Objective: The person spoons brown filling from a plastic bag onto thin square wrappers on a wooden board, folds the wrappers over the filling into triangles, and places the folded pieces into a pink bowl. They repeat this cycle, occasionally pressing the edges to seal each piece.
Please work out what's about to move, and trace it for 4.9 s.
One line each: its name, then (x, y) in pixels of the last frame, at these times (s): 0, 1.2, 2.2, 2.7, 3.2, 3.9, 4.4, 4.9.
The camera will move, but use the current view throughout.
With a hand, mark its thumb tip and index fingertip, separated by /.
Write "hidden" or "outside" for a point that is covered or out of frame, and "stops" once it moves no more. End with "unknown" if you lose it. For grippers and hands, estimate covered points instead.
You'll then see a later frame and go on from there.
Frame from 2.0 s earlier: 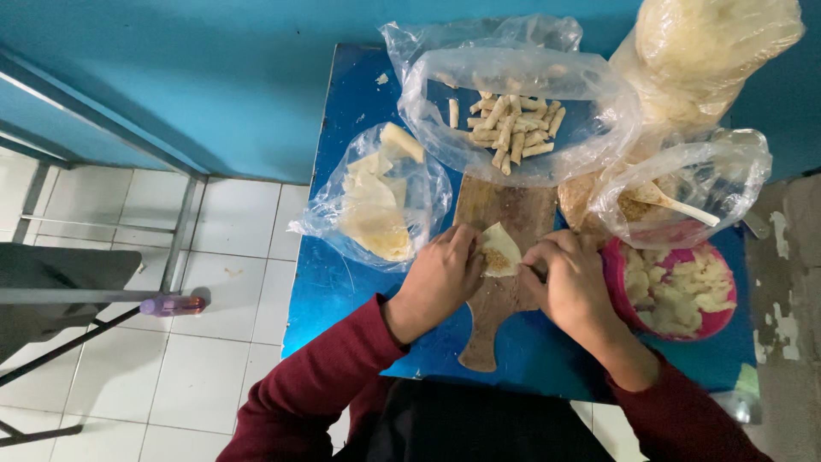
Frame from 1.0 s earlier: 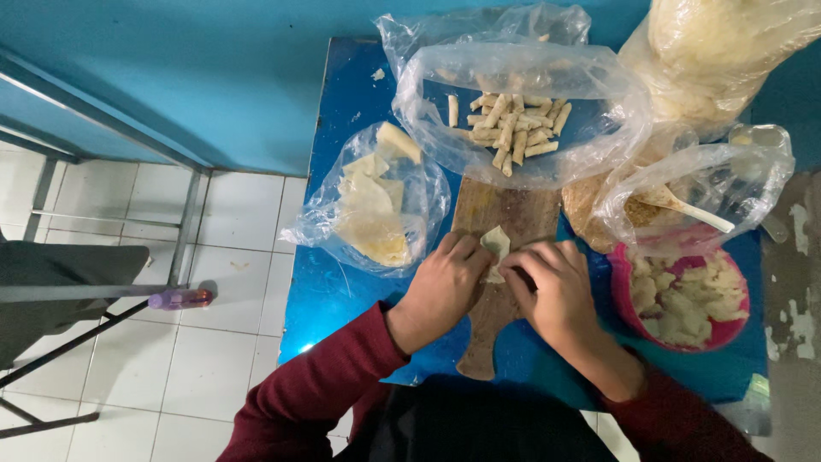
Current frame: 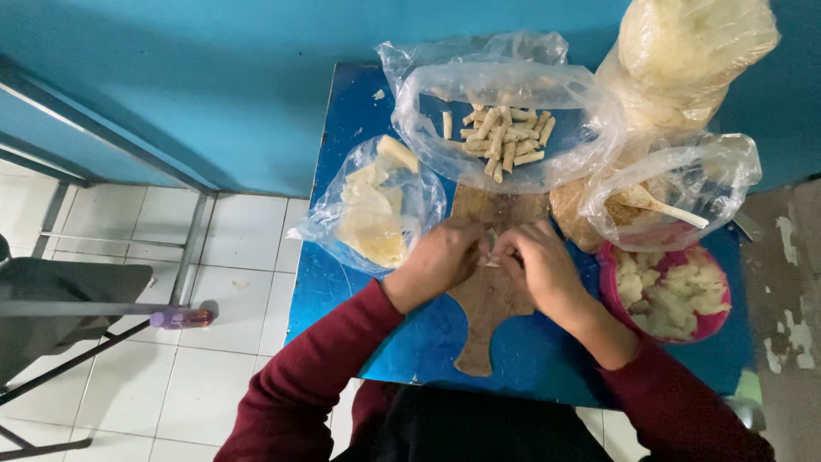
filled spring roll wrapper: (489, 249) (491, 250) (489, 242) (493, 228) (522, 206) hidden hidden hidden
small stack of pale wrappers: (373, 237) (373, 237) (373, 237) (373, 237) (373, 237) (383, 245) (385, 260) (498, 237)
left hand: (477, 255)/(480, 246) (474, 271)/(485, 254) (476, 258)/(482, 236) (475, 247)/(481, 219) (497, 209)/(496, 180) (369, 256)/(378, 229) (376, 268)/(379, 256) (491, 238)/(497, 237)
right hand: (499, 259)/(501, 250) (494, 270)/(494, 261) (500, 264)/(491, 243) (508, 239)/(496, 212) (543, 231)/(550, 203) (508, 252)/(503, 237) (504, 250)/(499, 237) (507, 266)/(513, 248)

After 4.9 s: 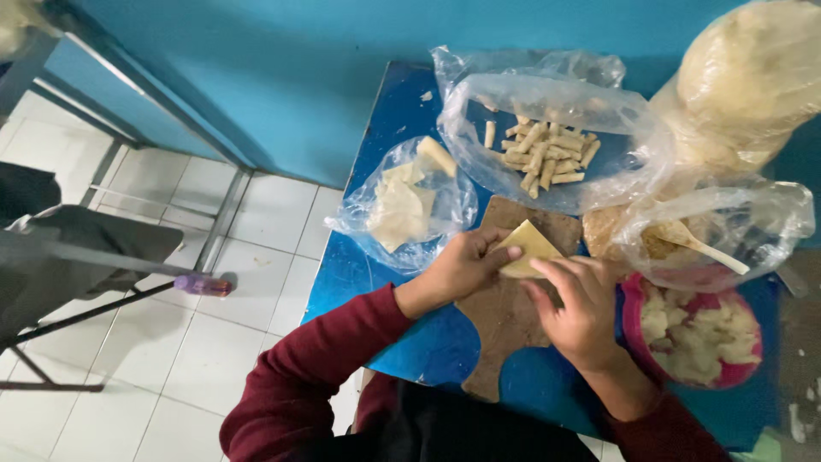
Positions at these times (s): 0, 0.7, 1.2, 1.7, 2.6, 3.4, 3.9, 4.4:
small stack of pale wrappers: (527, 252) (525, 255) (502, 235) (502, 304) stops
thin pale wrapper sheet: hidden hidden hidden hidden hidden (478, 237) (518, 260) (520, 257)
left hand: (520, 251)/(525, 251) (516, 272)/(516, 264) (481, 227)/(490, 224) (512, 270)/(526, 260) (504, 259)/(507, 257) (456, 244)/(472, 229) (489, 262)/(493, 247) (513, 268)/(522, 246)
right hand: (532, 282)/(542, 264) (540, 266)/(543, 258) (535, 287)/(540, 280) (528, 271)/(540, 260) (557, 259)/(548, 252) (514, 255)/(526, 224) (534, 265)/(536, 254) (546, 267)/(538, 250)

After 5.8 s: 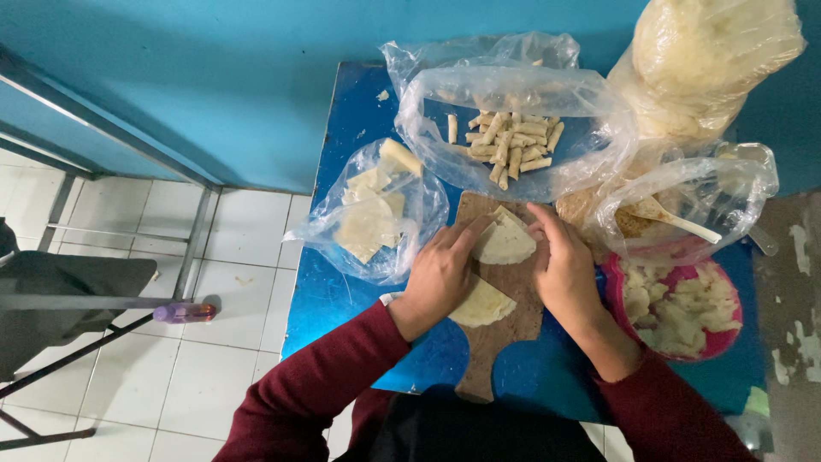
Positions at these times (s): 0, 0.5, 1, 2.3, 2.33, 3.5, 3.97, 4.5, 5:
small stack of pale wrappers: (482, 303) (482, 303) (490, 270) (501, 267) (503, 268) (461, 250) (462, 252) (461, 249) (506, 263)
left hand: (466, 259)/(487, 218) (473, 281)/(462, 267) (477, 261)/(468, 243) (485, 268)/(489, 265) (487, 270)/(490, 267) (435, 246)/(446, 246) (437, 248)/(449, 246) (435, 247)/(446, 246) (486, 276)/(494, 262)
right hand: (542, 239)/(533, 204) (540, 244)/(536, 210) (502, 285)/(496, 259) (516, 268)/(516, 257) (515, 268)/(518, 261) (516, 251)/(518, 251) (520, 248)/(530, 235) (493, 287)/(501, 277) (520, 263)/(505, 260)

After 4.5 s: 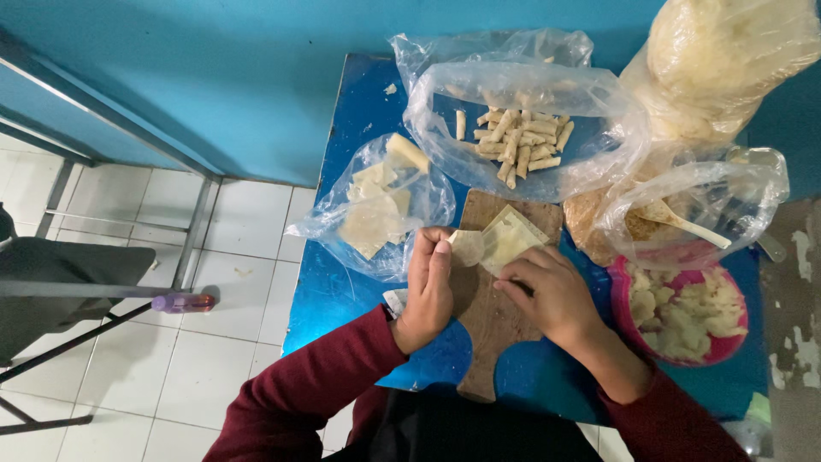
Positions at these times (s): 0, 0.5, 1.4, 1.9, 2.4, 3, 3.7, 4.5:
small stack of pale wrappers: (467, 248) (512, 263) (509, 265) stops
curled stack of pale wrappers: (408, 153) (408, 153) (408, 153) (408, 153) (408, 153) (395, 160) (316, 338) (486, 241)
left hand: (441, 245)/(452, 245) (493, 276)/(501, 262) (499, 265)/(498, 234) (436, 301)/(424, 295) (388, 230)/(396, 206) (407, 168)/(409, 160) (329, 325)/(330, 316) (476, 241)/(487, 206)
right hand: (498, 287)/(506, 277) (526, 264)/(511, 260) (527, 269)/(534, 260) (525, 264)/(543, 245) (519, 267)/(531, 245) (518, 269)/(529, 245) (528, 264)/(539, 240) (543, 258)/(557, 246)

